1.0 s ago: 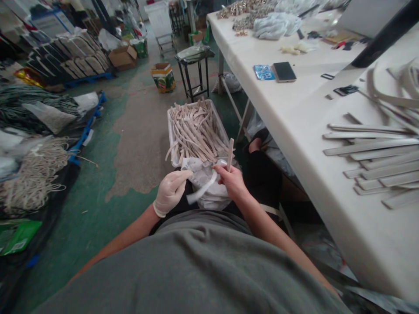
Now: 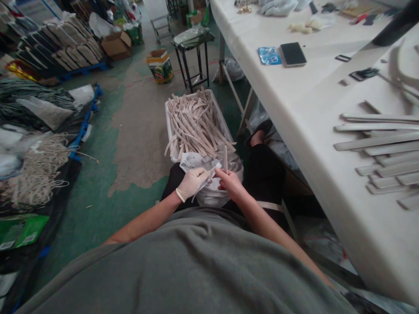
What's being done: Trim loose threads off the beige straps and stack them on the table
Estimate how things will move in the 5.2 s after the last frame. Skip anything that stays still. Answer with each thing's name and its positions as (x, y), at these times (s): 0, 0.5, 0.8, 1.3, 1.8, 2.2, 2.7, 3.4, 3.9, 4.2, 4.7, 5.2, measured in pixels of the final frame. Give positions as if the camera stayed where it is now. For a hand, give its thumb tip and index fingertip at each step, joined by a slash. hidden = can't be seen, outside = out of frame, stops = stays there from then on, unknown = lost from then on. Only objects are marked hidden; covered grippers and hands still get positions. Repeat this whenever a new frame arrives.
single beige strap: (227, 169) (225, 171) (228, 169) (230, 170) (230, 170) (221, 174) (210, 192) (207, 186) (208, 177) (201, 179) (198, 178) (192, 181)
translucent plastic sleeve: (210, 175) (213, 177) (214, 176) (212, 186) (211, 193) (136, 155) (158, 179) (174, 181) (169, 179) (170, 180) (164, 176) (159, 180)
left hand: (212, 172)/(210, 179) (216, 185)/(215, 182) (217, 180)/(216, 175) (213, 190)/(213, 188) (216, 200)/(216, 203) (81, 124)/(86, 121) (181, 176)/(183, 179) (188, 178)/(190, 180) (184, 177)/(187, 179) (183, 176)/(186, 178) (178, 176)/(182, 177) (183, 178)/(187, 179)
right hand: (215, 168)/(215, 174) (214, 171)/(215, 173) (217, 170)/(217, 172) (219, 169)/(219, 172) (218, 171)/(219, 173) (221, 170)/(220, 180) (210, 192)/(216, 200) (206, 186)/(211, 193) (203, 178)/(202, 173) (199, 180)/(199, 170) (198, 180)/(198, 174) (193, 181)/(192, 173)

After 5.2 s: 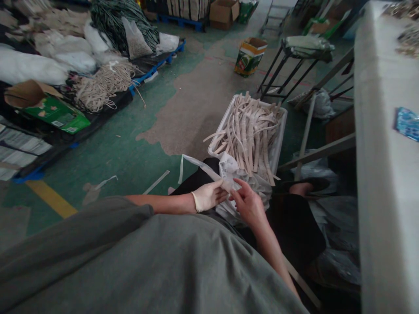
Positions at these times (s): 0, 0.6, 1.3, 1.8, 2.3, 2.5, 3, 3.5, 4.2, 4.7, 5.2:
single beige strap: (230, 189) (234, 191) (241, 196) (244, 196) (245, 211) (231, 208) (260, 244) (283, 221) (262, 217) hidden hidden
translucent plastic sleeve: (202, 166) (212, 172) (223, 177) (231, 183) (242, 208) (231, 208) (260, 244) (283, 221) (255, 206) hidden hidden
left hand: (222, 178)/(226, 182) (229, 182)/(231, 186) (231, 182)/(235, 186) (233, 183)/(238, 187) (211, 158)/(220, 162) (221, 148)/(227, 145) (262, 210)/(262, 212) (267, 236)/(256, 233) (258, 155)/(257, 161) unknown
right hand: (235, 191)/(235, 182) (240, 195)/(241, 183) (246, 200)/(245, 189) (255, 205)/(249, 201) (301, 235)/(289, 238) (291, 240)/(278, 243) (323, 200)/(304, 192) (321, 218)/(306, 210) (313, 275)/(306, 270) (274, 193)/(271, 186) (263, 196)/(259, 193)

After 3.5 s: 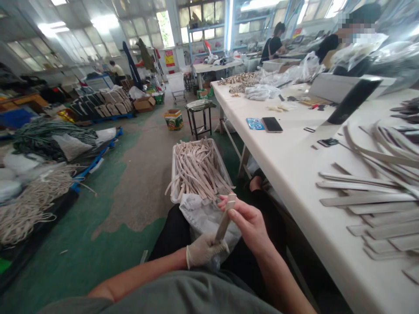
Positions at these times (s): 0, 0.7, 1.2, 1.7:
left hand: (229, 251)/(227, 254) (199, 183)/(203, 188) unknown
right hand: (225, 209)/(218, 210) (283, 257)/(281, 256) (230, 204)/(226, 200) (227, 213)/(224, 211)

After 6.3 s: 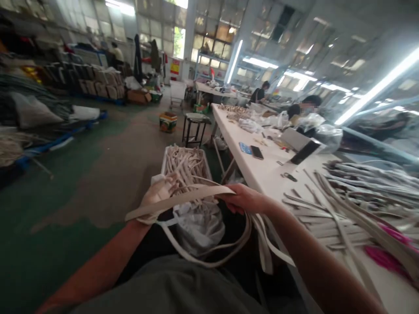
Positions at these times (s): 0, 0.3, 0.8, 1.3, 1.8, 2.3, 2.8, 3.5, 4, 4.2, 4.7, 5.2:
bunch of beige straps: (219, 194) (197, 216) (204, 214) (202, 216) (221, 211) (264, 199) (232, 265) (227, 245) (224, 227) (222, 225) (226, 231) (223, 231)
translucent plastic sleeve: (168, 222) (169, 233) (163, 226) (159, 220) (156, 216) (162, 205) (170, 223) (182, 214) stops
left hand: (167, 178)/(169, 181) (185, 201)/(188, 203) (197, 208)/(199, 205) (206, 207)/(206, 212) (147, 173)/(151, 172) (183, 207)/(187, 208) (223, 229)/(226, 229) (224, 222)/(226, 228) (214, 219)/(216, 223) (217, 223)/(217, 227) (207, 215)/(204, 221) (218, 223)/(216, 223)
right hand: (218, 197)/(219, 202) (195, 217)/(194, 225) (206, 217)/(198, 226) (201, 222)/(195, 232) (227, 222)/(225, 219) (265, 202)/(267, 201) (245, 286)/(240, 277) (229, 283)/(226, 271) (218, 228)/(213, 238) (214, 232)/(211, 243) (219, 234)/(218, 250) (214, 240)/(214, 253)

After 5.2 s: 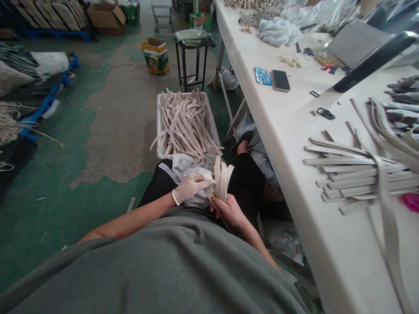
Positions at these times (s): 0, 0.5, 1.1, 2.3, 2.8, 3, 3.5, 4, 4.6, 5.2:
bunch of beige straps: (221, 188) (220, 187) (225, 191) (220, 200) (255, 199) (250, 198) (247, 194) (223, 183) (233, 187) (227, 178)
translucent plastic sleeve: (173, 174) (174, 175) (172, 174) (177, 164) (185, 162) (196, 179) (201, 174) (205, 175) (202, 175) (205, 179)
left hand: (215, 181)/(214, 181) (214, 182)/(214, 183) (203, 173)/(203, 175) (201, 168)/(204, 167) (177, 160)/(180, 158) (202, 179)/(205, 180) (206, 170)/(208, 171) (213, 176)/(212, 175) (203, 169)/(206, 172) (211, 175)/(212, 180)
right hand: (211, 197)/(212, 207) (211, 199)/(212, 209) (222, 207)/(223, 217) (220, 219)/(222, 224) (246, 207)/(245, 215) (239, 205)/(238, 212) (238, 190)/(232, 192) (210, 184)/(210, 184) (220, 192)/(222, 197) (216, 183)/(216, 188)

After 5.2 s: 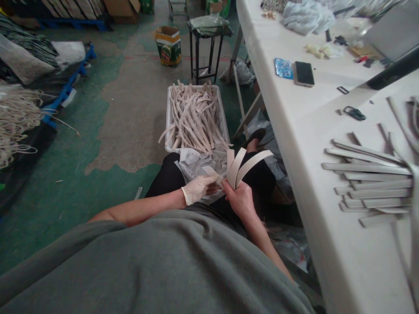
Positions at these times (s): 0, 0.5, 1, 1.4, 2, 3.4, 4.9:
bunch of beige straps: (235, 177) (200, 172) (205, 174) (209, 175) (213, 178) (225, 175) (267, 159)
translucent plastic sleeve: (212, 176) (85, 139) (145, 173) (143, 168) (155, 165) (179, 178) (224, 188)
left hand: (218, 173)/(219, 177) (125, 141)/(131, 141) (178, 173)/(180, 177) (181, 171)/(183, 176) (183, 168)/(187, 172) (188, 171)/(197, 176) (216, 200)/(209, 204)
right hand: (223, 182)/(223, 186) (190, 184)/(197, 194) (194, 185)/(202, 197) (199, 185)/(206, 194) (200, 187)/(206, 195) (210, 189)/(209, 188) (256, 156)/(245, 160)

